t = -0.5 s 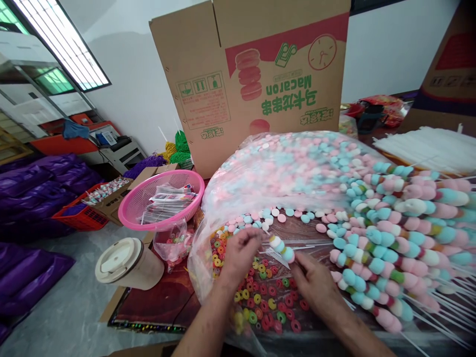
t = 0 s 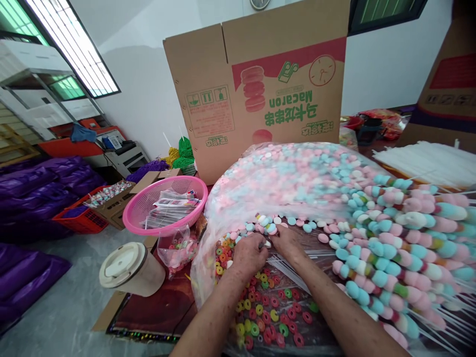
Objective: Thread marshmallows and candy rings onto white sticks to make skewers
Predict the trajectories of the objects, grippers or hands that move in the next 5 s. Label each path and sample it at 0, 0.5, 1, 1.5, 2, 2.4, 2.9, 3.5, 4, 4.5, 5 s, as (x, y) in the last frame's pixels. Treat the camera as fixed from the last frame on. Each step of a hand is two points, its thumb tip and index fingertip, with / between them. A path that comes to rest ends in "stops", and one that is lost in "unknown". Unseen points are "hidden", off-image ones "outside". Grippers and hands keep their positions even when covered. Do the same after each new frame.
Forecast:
marshmallow and candy ring skewer: (266, 225) (289, 262) (303, 272) (307, 304) (302, 303) (291, 304) (288, 302) (292, 288) hidden hidden hidden
white marshmallow pieces: (267, 243) (280, 274) (291, 286) (276, 270) (277, 273) (269, 278) hidden hidden hidden hidden hidden
left hand: (263, 250)/(266, 250) (281, 274)/(281, 268) (297, 292)/(295, 273) (282, 276)/(274, 259) (275, 287)/(279, 272) (268, 265)/(266, 260) (270, 268)/(277, 276) (269, 258)/(271, 256) (250, 263)/(249, 261) (261, 251)/(265, 250) (237, 250)/(238, 252)
right hand: (269, 231)/(270, 234) (286, 276)/(277, 267) (297, 288)/(290, 287) (335, 332)/(322, 337) (327, 328)/(314, 336) (317, 327)/(311, 345) (307, 324)/(296, 334) (322, 311)/(306, 309) unknown

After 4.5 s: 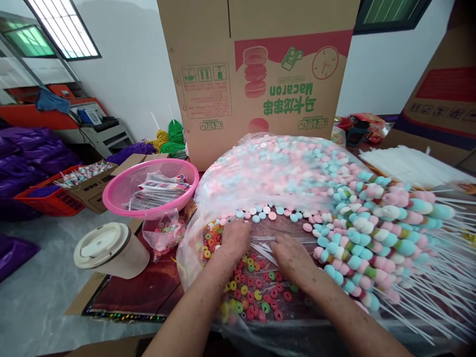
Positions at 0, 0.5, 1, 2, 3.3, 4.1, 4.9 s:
marshmallow and candy ring skewer: hidden (250, 224) (264, 263) (271, 277) (283, 278) (275, 286) (272, 284)
blue marshmallow pieces: hidden (227, 239) (254, 254) (259, 267) (283, 278) (275, 286) (271, 284)
left hand: (250, 236)/(253, 235) (227, 234)/(227, 236) (262, 261)/(259, 252) (258, 277)/(266, 267) (240, 250)/(241, 251) (256, 287)/(264, 276) (260, 278)/(264, 273)
right hand: (278, 251)/(273, 254) (250, 224)/(253, 227) (260, 263)/(252, 252) (299, 302)/(272, 272) (293, 287)/(286, 293) (283, 293)/(281, 312) (287, 300)/(277, 307)

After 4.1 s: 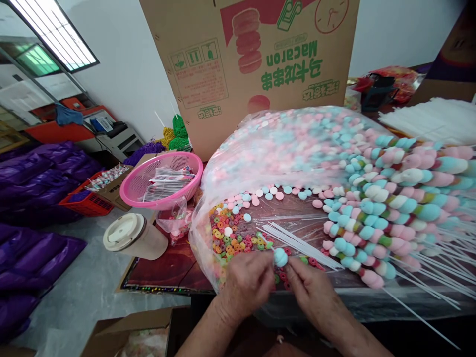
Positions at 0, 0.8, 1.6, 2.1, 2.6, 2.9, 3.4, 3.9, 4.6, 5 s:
marshmallow and candy ring skewer: (280, 258) (278, 257) (261, 210) (268, 219) (280, 248) (281, 252) (281, 252) (280, 252) (274, 245) (265, 250)
pink and blue marshmallow pieces: hidden hidden hidden (257, 227) (255, 232) (254, 232) (256, 230) (258, 232) (265, 238) hidden
right hand: (287, 264)/(287, 280) (293, 270)/(284, 277) (255, 217)/(257, 222) (271, 230)/(267, 238) (297, 261)/(286, 264) (300, 270)/(289, 271) (301, 273)/(290, 273) (298, 270)/(287, 269) (286, 256)/(278, 258) (275, 263)/(273, 278)

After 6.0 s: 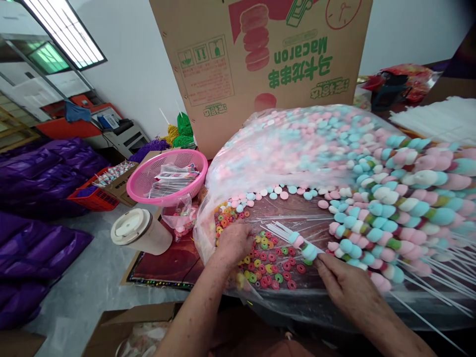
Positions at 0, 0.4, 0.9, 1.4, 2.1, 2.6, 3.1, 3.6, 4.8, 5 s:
marshmallow and candy ring skewer: (305, 248) (300, 248) (303, 247) (301, 248) (303, 247) (316, 250) (304, 251) (300, 240) (310, 242) (303, 243)
left hand: (250, 237)/(252, 240) (256, 237)/(258, 237) (272, 238)/(272, 242) (275, 224)/(275, 229) (271, 257)/(270, 260) (279, 246)/(282, 248) (290, 235)/(290, 233) (271, 221)/(272, 215) (266, 236)/(271, 228) (229, 231)/(235, 226)
right hand: (316, 262)/(317, 274) (313, 262)/(310, 271) (317, 261)/(315, 270) (317, 261)/(317, 273) (316, 262)/(319, 279) (330, 266)/(330, 281) (321, 269)/(325, 286) (311, 260)/(317, 281) (316, 263)/(321, 282) (310, 262)/(317, 283)

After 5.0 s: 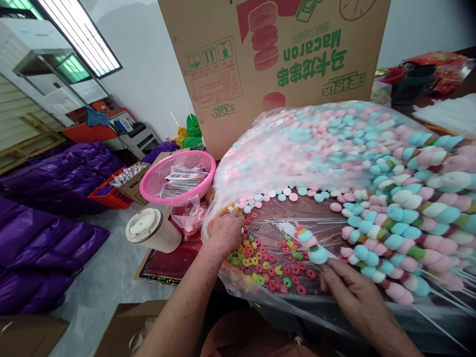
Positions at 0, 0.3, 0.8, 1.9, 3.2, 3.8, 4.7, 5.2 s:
marshmallow and candy ring skewer: (312, 247) (309, 247) (312, 241) (324, 235) (305, 225) (305, 253) (288, 251) (282, 248)
blue and white marshmallow pieces: hidden hidden hidden (275, 234) (305, 250) (275, 234) (271, 235) hidden
left hand: (236, 232)/(242, 227) (238, 232)/(240, 233) (249, 216)/(253, 217) (275, 238)/(277, 235) (307, 247)/(315, 245) (283, 237)/(277, 231) (266, 224)/(265, 227) (271, 222)/(274, 231)
right hand: (320, 268)/(328, 290) (315, 268)/(323, 288) (310, 263)/(319, 280) (323, 258)/(330, 277) (307, 252)/(306, 253) (322, 274)/(321, 285) (312, 276)/(303, 284) (306, 273)/(292, 273)

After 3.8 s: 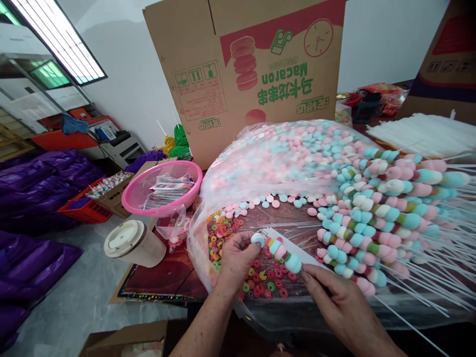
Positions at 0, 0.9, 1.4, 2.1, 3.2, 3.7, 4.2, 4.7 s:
marshmallow and candy ring skewer: (284, 256) (269, 256) (265, 253) hidden hidden hidden hidden hidden
white stick: hidden hidden hidden hidden hidden (272, 218) (286, 242) (292, 235)
pink marshmallow pieces: hidden hidden hidden hidden (243, 217) (258, 230) (266, 232) (271, 236)
left hand: (265, 242)/(260, 237) (249, 231)/(249, 234) (253, 228)/(257, 237) (244, 229)/(241, 228) (241, 215)/(245, 214) (254, 227)/(255, 227) (269, 232)/(269, 230) (273, 241)/(266, 227)
right hand: (299, 274)/(298, 285) (291, 277)/(284, 286) (286, 275)/(275, 277) (448, 217)/(444, 219) (266, 201)/(269, 201) (261, 224)/(260, 229) (274, 241)/(266, 241) (277, 231)/(279, 236)

